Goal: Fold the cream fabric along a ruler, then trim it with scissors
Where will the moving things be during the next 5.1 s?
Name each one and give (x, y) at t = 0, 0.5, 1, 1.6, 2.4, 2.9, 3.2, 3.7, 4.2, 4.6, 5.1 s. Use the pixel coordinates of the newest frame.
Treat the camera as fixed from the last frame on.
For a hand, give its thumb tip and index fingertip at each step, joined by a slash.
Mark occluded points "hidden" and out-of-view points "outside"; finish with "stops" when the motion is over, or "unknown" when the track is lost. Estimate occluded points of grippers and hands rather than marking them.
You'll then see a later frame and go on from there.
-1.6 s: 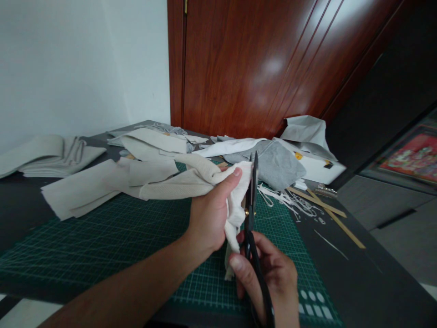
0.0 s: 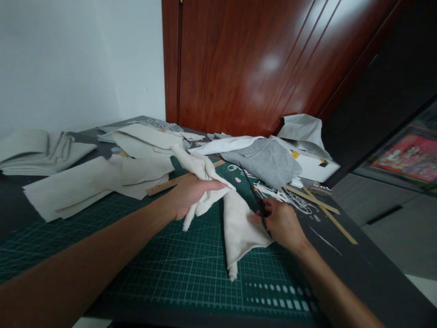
black tailor's scissors: (258, 200) (276, 169) (249, 182) (250, 187) (257, 183) (249, 183) (251, 182) (225, 212) (240, 214) (252, 215) (241, 187)
large cream fabric piece: (203, 173) (214, 182) (221, 189) (220, 191) (223, 194) (215, 190) (216, 190) (169, 145) (194, 132) (222, 130) (217, 115)
triangular cream fabric offcut: (240, 230) (257, 191) (260, 188) stops
left hand: (230, 183)/(225, 181) (239, 204)/(238, 203) unknown
right hand: (251, 215)/(255, 208) (258, 175)/(266, 178) (237, 200)/(242, 194) (239, 203)/(242, 202) (247, 194)/(246, 192) (234, 204)/(238, 193) (235, 200)/(241, 191) (219, 260)/(221, 224) unknown

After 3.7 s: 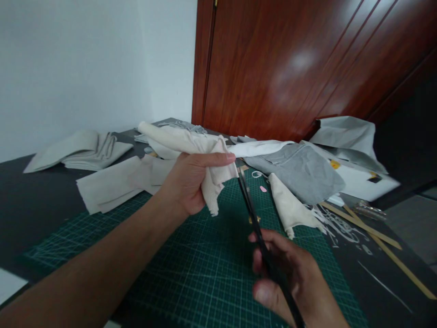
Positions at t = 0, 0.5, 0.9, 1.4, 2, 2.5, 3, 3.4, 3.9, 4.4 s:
black tailor's scissors: (256, 228) (275, 233) (289, 236) (275, 199) (278, 202) (279, 202) (283, 204) stops
large cream fabric piece: (201, 148) (229, 134) (262, 132) (254, 115) (256, 121) (254, 122) (258, 123) (256, 119) stops
left hand: (239, 159)/(231, 154) (282, 157)/(269, 141) (314, 158)/(298, 142) (298, 136)/(282, 124) (291, 143)/(281, 131) (291, 145)/(280, 130) (297, 145)/(286, 134) (295, 141)/(283, 131) (292, 137)/(279, 125) (292, 141)/(279, 129)

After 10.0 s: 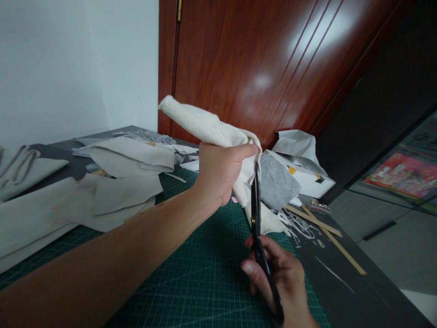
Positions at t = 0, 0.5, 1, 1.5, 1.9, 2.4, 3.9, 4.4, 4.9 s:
black tailor's scissors: (255, 228) (258, 227) (258, 227) (259, 227) (258, 228) (259, 228) (255, 233) (246, 239) (245, 239)
large cream fabric piece: (222, 134) (223, 134) (224, 136) (224, 137) (224, 136) (224, 136) (218, 139) (195, 148) (193, 153)
left hand: (261, 149)/(249, 145) (262, 154)/(252, 150) (261, 156)/(253, 155) (264, 154)/(256, 150) (264, 153)/(254, 149) (265, 150)/(254, 153) (261, 153)/(243, 156) (244, 156)/(225, 155) (238, 161)/(223, 162)
right hand: (238, 265)/(244, 249) (242, 265)/(245, 245) (241, 263)/(246, 244) (240, 262)/(245, 246) (243, 261)/(246, 247) (240, 263)/(246, 249) (235, 274)/(243, 256) (227, 290)/(236, 266) (226, 293)/(235, 264)

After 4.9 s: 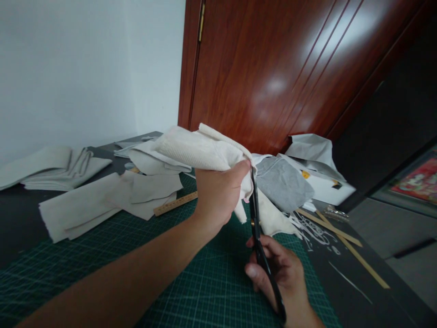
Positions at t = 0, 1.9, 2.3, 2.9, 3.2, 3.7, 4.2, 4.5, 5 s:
large cream fabric piece: (215, 153) hidden hidden (223, 166) stops
right hand: (238, 271)/(246, 249) (272, 286)/(252, 246) (266, 279)/(250, 242) (266, 278)/(247, 244) (259, 270)/(247, 242) (258, 270)/(245, 244) (261, 268)/(249, 244) (263, 267)/(251, 245) (258, 266)/(252, 248)

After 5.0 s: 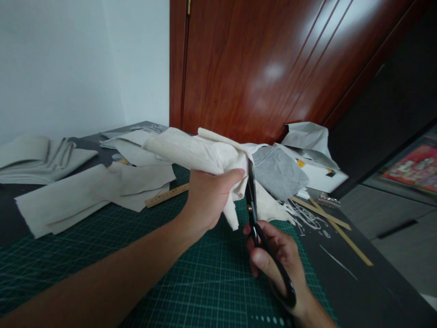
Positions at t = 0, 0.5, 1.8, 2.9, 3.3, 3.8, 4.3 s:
large cream fabric piece: (213, 155) (213, 156) (214, 154) (206, 146) (200, 143) (210, 151) (218, 156)
left hand: (247, 171)/(236, 161) (248, 173)/(238, 164) (250, 173)/(240, 165) (246, 164)/(233, 157) (241, 163)/(230, 158) (244, 173)/(236, 174) (249, 178)/(244, 174)
right hand: (250, 253)/(244, 236) (250, 254)/(244, 234) (237, 257)/(245, 239) (235, 259)/(244, 239) (235, 259)/(243, 237) (251, 256)/(247, 236) (267, 256)/(245, 232)

